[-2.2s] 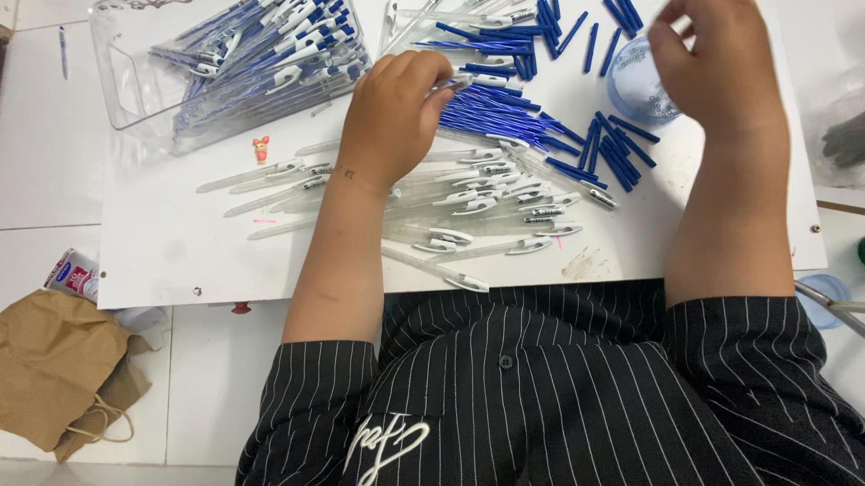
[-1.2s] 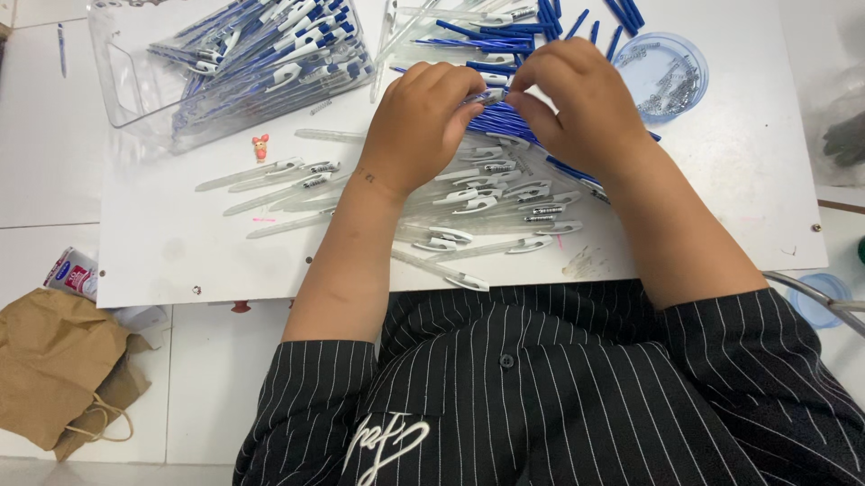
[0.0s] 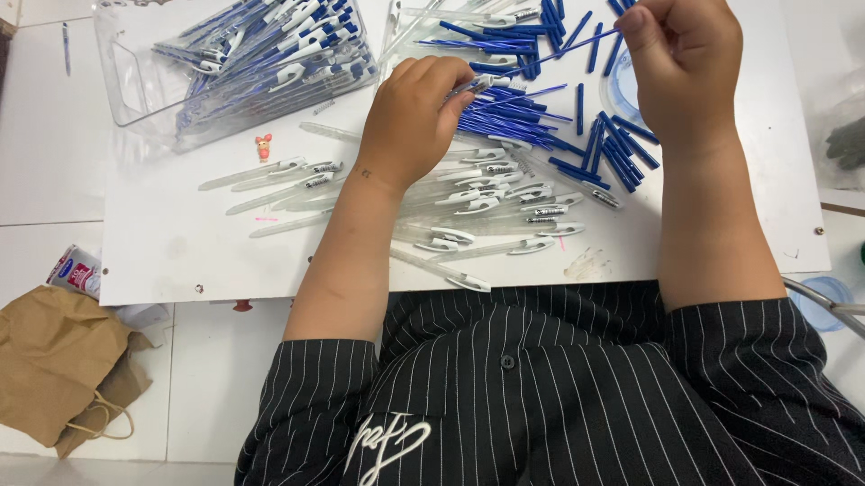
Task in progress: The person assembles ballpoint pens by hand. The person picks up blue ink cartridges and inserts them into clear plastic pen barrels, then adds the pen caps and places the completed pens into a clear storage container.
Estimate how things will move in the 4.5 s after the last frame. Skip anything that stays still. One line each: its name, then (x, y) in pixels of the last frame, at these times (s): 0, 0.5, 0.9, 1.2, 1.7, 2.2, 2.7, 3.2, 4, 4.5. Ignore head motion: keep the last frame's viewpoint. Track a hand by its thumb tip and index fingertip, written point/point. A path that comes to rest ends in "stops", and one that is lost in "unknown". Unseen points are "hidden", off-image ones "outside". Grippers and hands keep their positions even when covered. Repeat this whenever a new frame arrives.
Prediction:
clear pen barrel with white clip: (472, 85) (474, 88) (473, 88) (473, 86) (483, 94) (495, 100) (489, 94) (495, 86) (419, 22) hidden
thin blue ink cartridge: (570, 47) (520, 71) hidden hidden hidden hidden hidden hidden hidden hidden
blue tubular pen cap: (580, 109) (580, 109) (583, 93) (575, 64) (519, 90) (510, 93) (531, 85) (542, 80) hidden hidden
left hand: (467, 94)/(467, 86) (471, 99)/(471, 90) (470, 100)/(470, 89) (470, 96)/(470, 89) (479, 102)/(483, 89) (485, 106)/(494, 96) (494, 115)/(490, 70) (481, 104)/(478, 89) (403, 36)/(405, 19) (321, 21)/outside
right hand: (630, 3)/(632, 40) (560, 69)/(552, 42) (584, 100)/(594, 101) (586, 71)/(584, 76) (539, 91)/(537, 88) (523, 96)/(521, 106) (521, 93)/(529, 84) (543, 77)/(543, 78) (581, 34)/(590, 6) (636, 22)/outside

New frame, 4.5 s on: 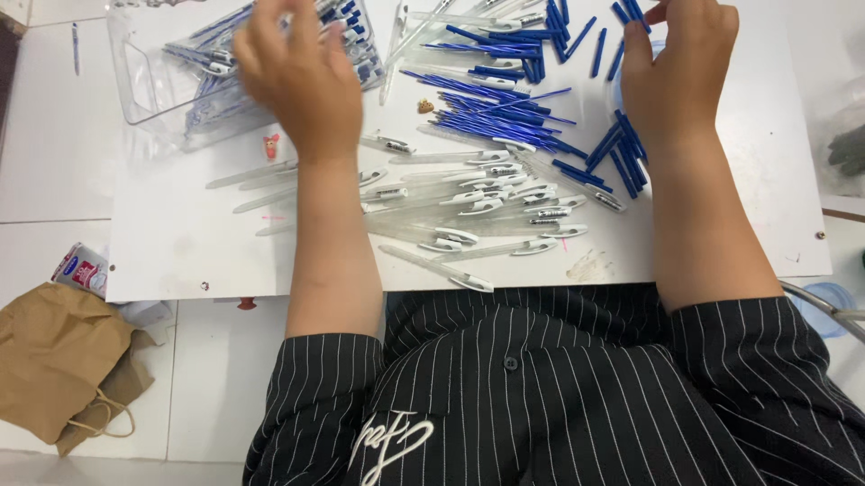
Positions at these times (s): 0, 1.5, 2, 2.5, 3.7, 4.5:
clear pen barrel with white clip: hidden (485, 118) (486, 107) (487, 108) (489, 105) (506, 110)
left hand: (330, 24)/outside (465, 122)/(465, 127) (464, 119)/(460, 121) (467, 121)/(463, 119) (468, 115)/(464, 114) (481, 114)/(490, 115)
right hand: (641, 28)/outside (648, 70)/(648, 69) (655, 73)/(654, 57) (665, 62)/(660, 59) (660, 44)/(655, 47) (541, 99)/(539, 89)

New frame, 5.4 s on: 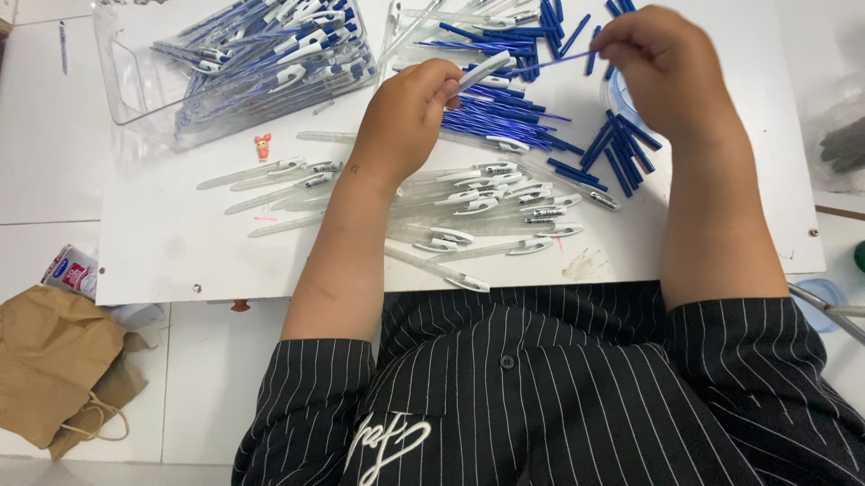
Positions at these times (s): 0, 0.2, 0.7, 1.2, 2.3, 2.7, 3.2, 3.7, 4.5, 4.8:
clear pen barrel with white clip: (473, 76) (478, 78) (491, 96) (482, 84) (486, 86) (487, 86) (493, 95) (493, 91) (498, 99) (499, 98)
thin blue ink cartridge: (554, 62) (560, 49) (542, 81) (529, 65) hidden hidden hidden hidden hidden hidden
blue tubular pen cap: (592, 49) (592, 49) (587, 55) (583, 60) (545, 82) (545, 71) (537, 86) (539, 82) (539, 91) (544, 88)
left hand: (448, 85)/(462, 92) (450, 88)/(468, 88) (470, 100)/(475, 109) (454, 94)/(466, 96) (461, 93)/(474, 95) (459, 92)/(472, 95) (470, 98)/(476, 115) (469, 95)/(477, 106) (477, 102)/(487, 114) (479, 101)/(485, 113)
right hand: (614, 46)/(595, 44) (621, 33)/(605, 30) (556, 75)/(549, 57) (600, 69)/(583, 61) (546, 85)/(539, 84) (567, 67)/(557, 61) (545, 83)/(537, 82) (543, 92)/(544, 82) (542, 90)/(533, 99) (534, 94)/(546, 91)

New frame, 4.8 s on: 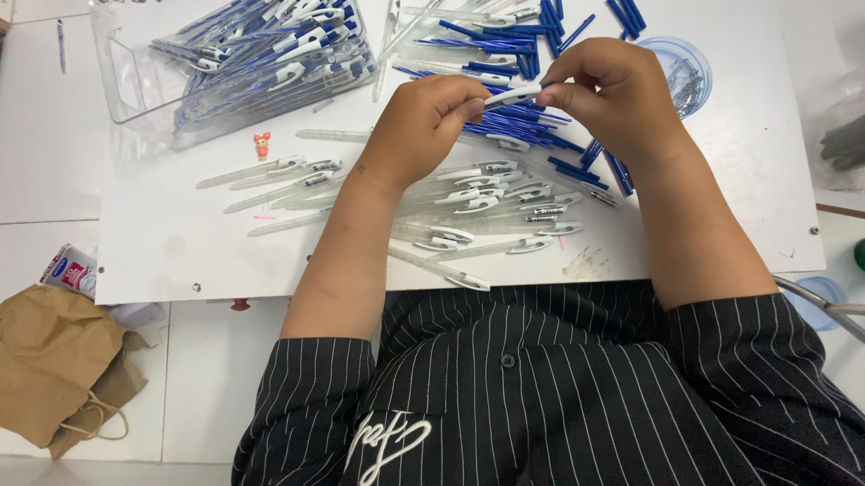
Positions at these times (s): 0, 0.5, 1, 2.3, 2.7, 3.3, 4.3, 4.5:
clear pen barrel with white clip: (501, 97) (313, 6) hidden hidden hidden hidden hidden hidden
clear pen barrel with white clip: hidden hidden hidden (494, 128) (496, 121) (506, 96) (484, 67) (485, 69)
left hand: (481, 100)/(487, 112) (301, 20)/outside (454, 120)/(455, 100) (468, 128)/(472, 132) (471, 126)/(473, 126) (474, 111)/(493, 98) (457, 88)/(470, 80) (457, 90)/(470, 81)
right hand: (536, 93)/(548, 90) (616, 22)/(614, 22) (655, 11)/(648, 17) (667, 57)/(642, 57) (666, 62)/(637, 63) (560, 78)/(559, 76) (561, 125)/(561, 119) (573, 103)/(570, 109)

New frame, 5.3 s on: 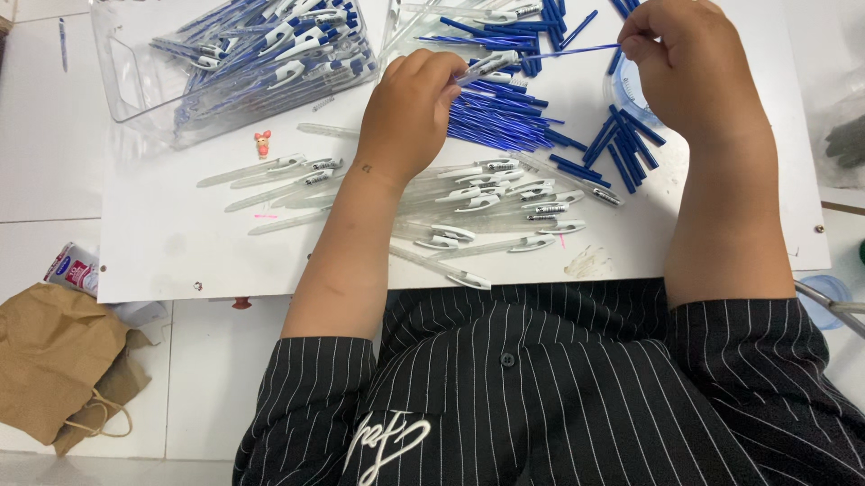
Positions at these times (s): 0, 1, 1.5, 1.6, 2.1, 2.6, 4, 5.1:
clear pen barrel with white clip: (481, 68) (498, 92) (488, 74) (489, 75) (483, 73) (483, 76) (499, 86) hidden
thin blue ink cartridge: (572, 51) (527, 86) hidden hidden hidden hidden hidden hidden
left hand: (449, 87)/(462, 79) (472, 107)/(483, 92) (462, 93)/(472, 82) (464, 95)/(473, 82) (458, 93)/(465, 80) (456, 95)/(467, 82) (474, 98)/(483, 92) (408, 119)/(420, 109)
right hand: (639, 41)/(626, 46) (547, 83)/(546, 78) (540, 111)/(535, 101) (531, 118)/(528, 110) (571, 83)/(567, 79) (583, 67)/(570, 62) (553, 75)/(552, 86) (652, 10)/(645, 16)

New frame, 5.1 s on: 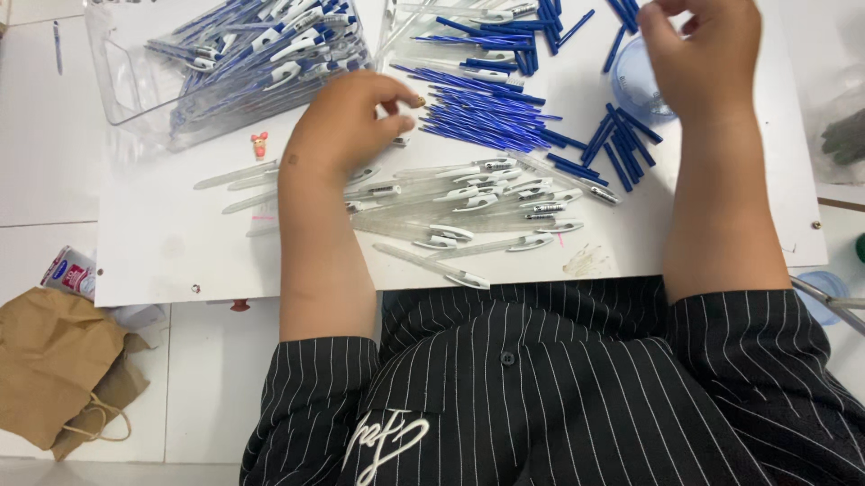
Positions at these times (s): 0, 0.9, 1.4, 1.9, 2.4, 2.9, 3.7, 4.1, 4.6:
clear pen barrel with white clip: (397, 140) (440, 103) (467, 105) (486, 116) (440, 64) (455, 76) (463, 87) (462, 88) (460, 76)
thin blue ink cartridge: hidden hidden hidden hidden hidden (531, 99) (540, 83) (537, 74) hidden
left hand: (408, 118)/(420, 107) (446, 108)/(448, 104) (473, 111)/(475, 106) (489, 123)/(491, 117) (447, 66)/(444, 64) (456, 82)/(456, 80) (458, 93)/(468, 83) (458, 94)/(466, 87) (462, 81)/(466, 72)
right hand: (654, 9)/(647, 16) (642, 61)/(638, 67) (519, 104)/(521, 97) (508, 117)/(514, 96) (585, 86)/(589, 87) (570, 100)/(565, 104) (600, 77)/(592, 84) (592, 52)/(590, 71) (564, 132)/(564, 128)

